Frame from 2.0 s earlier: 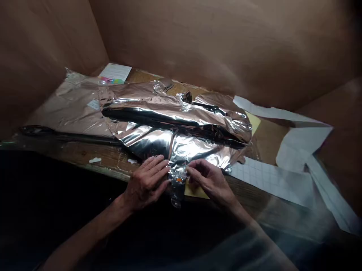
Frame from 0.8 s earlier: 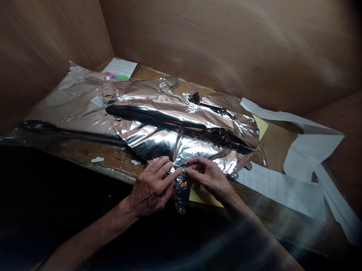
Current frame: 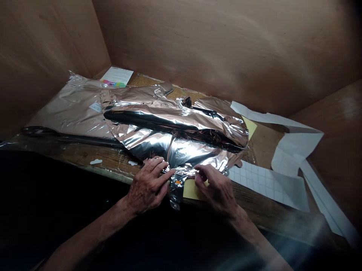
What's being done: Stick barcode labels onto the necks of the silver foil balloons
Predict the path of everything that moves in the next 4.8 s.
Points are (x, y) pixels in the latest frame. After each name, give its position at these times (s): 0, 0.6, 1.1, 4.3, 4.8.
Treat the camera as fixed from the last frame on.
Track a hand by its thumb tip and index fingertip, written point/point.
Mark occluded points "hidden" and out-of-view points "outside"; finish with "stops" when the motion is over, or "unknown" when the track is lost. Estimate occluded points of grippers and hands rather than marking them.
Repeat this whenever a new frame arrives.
silver foil balloon: (178, 148) (179, 145) (179, 143) (215, 155) (215, 155)
left hand: (166, 183)/(176, 171) (169, 176)/(179, 163) (168, 169)/(183, 166) outside outside
right hand: (198, 173)/(193, 168) (189, 165)/(190, 169) (189, 167)/(188, 170) unknown

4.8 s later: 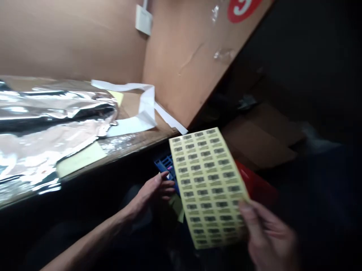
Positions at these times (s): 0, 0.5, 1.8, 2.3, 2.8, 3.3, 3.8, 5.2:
yellow barcode label sheet: (208, 188) (130, 182) (124, 168) (124, 168) (112, 168) (108, 176) (101, 177) (72, 194)
left hand: (160, 176)/(167, 173) (118, 162)/(122, 160) (103, 164)/(93, 152) (109, 161)/(104, 149) (90, 167)/(96, 153) (101, 172)/(90, 165) (104, 182)/(102, 164) (60, 180)/(71, 184)
right hand: (223, 206)/(221, 200) (143, 158)/(149, 150) (137, 158)/(141, 154) (138, 159)/(138, 150) (138, 164)/(138, 161) (127, 170)/(122, 171) (111, 169)/(102, 169) (78, 176)/(70, 172)

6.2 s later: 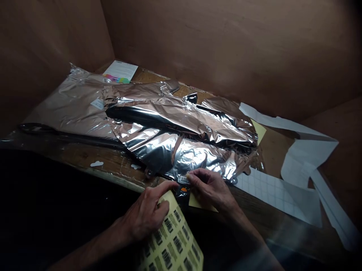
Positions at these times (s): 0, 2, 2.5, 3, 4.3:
yellow barcode label sheet: (171, 241) outside outside (152, 262) (166, 231)
left hand: (168, 199)/(178, 188) (180, 214)/(175, 191) (193, 231)/(183, 185) (148, 231)/(168, 195) (184, 180)/(183, 174)

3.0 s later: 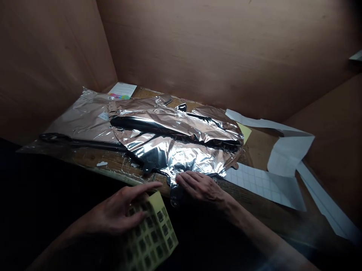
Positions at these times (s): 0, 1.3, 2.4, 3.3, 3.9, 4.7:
yellow barcode label sheet: (148, 235) (161, 213) (163, 212) (168, 210) (168, 212) (161, 221)
silver foil balloon: (175, 154) (176, 150) (176, 148) (176, 148) (175, 145) (174, 120)
left hand: (145, 211)/(161, 183) (175, 170)/(175, 167) (178, 179)/(179, 190) (176, 165)/(176, 159) (175, 172)/(177, 174) (168, 204)/(171, 188)
right hand: (188, 184)/(177, 179) (182, 164)/(185, 168) (184, 159)/(188, 165) (179, 162)/(189, 165) (185, 147)/(188, 154) (193, 122)/(190, 121)

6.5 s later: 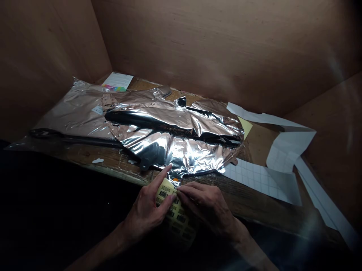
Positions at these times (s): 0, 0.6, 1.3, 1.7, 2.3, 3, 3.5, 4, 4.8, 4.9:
yellow barcode label sheet: (176, 216) (177, 214) (183, 228) (167, 224) (160, 230) (146, 219) (150, 222) (169, 199) (163, 212) (156, 217)
silver foil balloon: (175, 152) (175, 152) (175, 152) (175, 152) (175, 152) (175, 149) (174, 140) (175, 141) (174, 115) (175, 117)
small barcode label: hidden hidden (181, 191) (179, 170) (176, 171) hidden hidden hidden hidden hidden
left hand: (172, 192)/(168, 166) (175, 196)/(176, 191) (180, 197)/(184, 197) (168, 181)/(172, 176) (166, 188)/(173, 171) (155, 174)/(159, 172) (168, 184)/(178, 170) (171, 153)/(165, 148) (167, 196)/(172, 177) (164, 200)/(167, 178)
right hand: (182, 194)/(176, 193) (193, 187)/(186, 186) (185, 190)/(184, 194) (183, 165)/(184, 170) (178, 164)/(179, 169) (183, 165)/(183, 167) (180, 141)/(189, 148) (178, 153)/(189, 157) (188, 101)/(189, 98) (192, 114)/(189, 112)

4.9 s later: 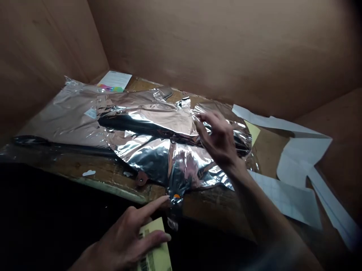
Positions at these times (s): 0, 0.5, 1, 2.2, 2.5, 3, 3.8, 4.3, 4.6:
yellow barcode label sheet: (154, 248) (173, 251) (159, 255) (159, 247) outside (163, 270) (146, 254) (146, 252) (143, 254)
small barcode label: hidden hidden hidden hidden hidden (182, 214) (177, 186) (179, 186) hidden
left hand: (164, 224)/(168, 195) (181, 229)/(182, 196) (169, 220)/(169, 186) (169, 209)/(163, 173) (176, 207)/(173, 223) (179, 213)/(173, 229) (156, 206)/(172, 183) (156, 205)/(175, 182) (154, 209)/(167, 185)
right hand: (197, 121)/(194, 119) (186, 210)/(183, 190) (185, 216)/(178, 209) (194, 198)/(189, 198) (187, 216)/(181, 211) (186, 213)/(187, 219) (180, 182)/(183, 190) (188, 178)/(190, 184) (190, 197)/(179, 191)

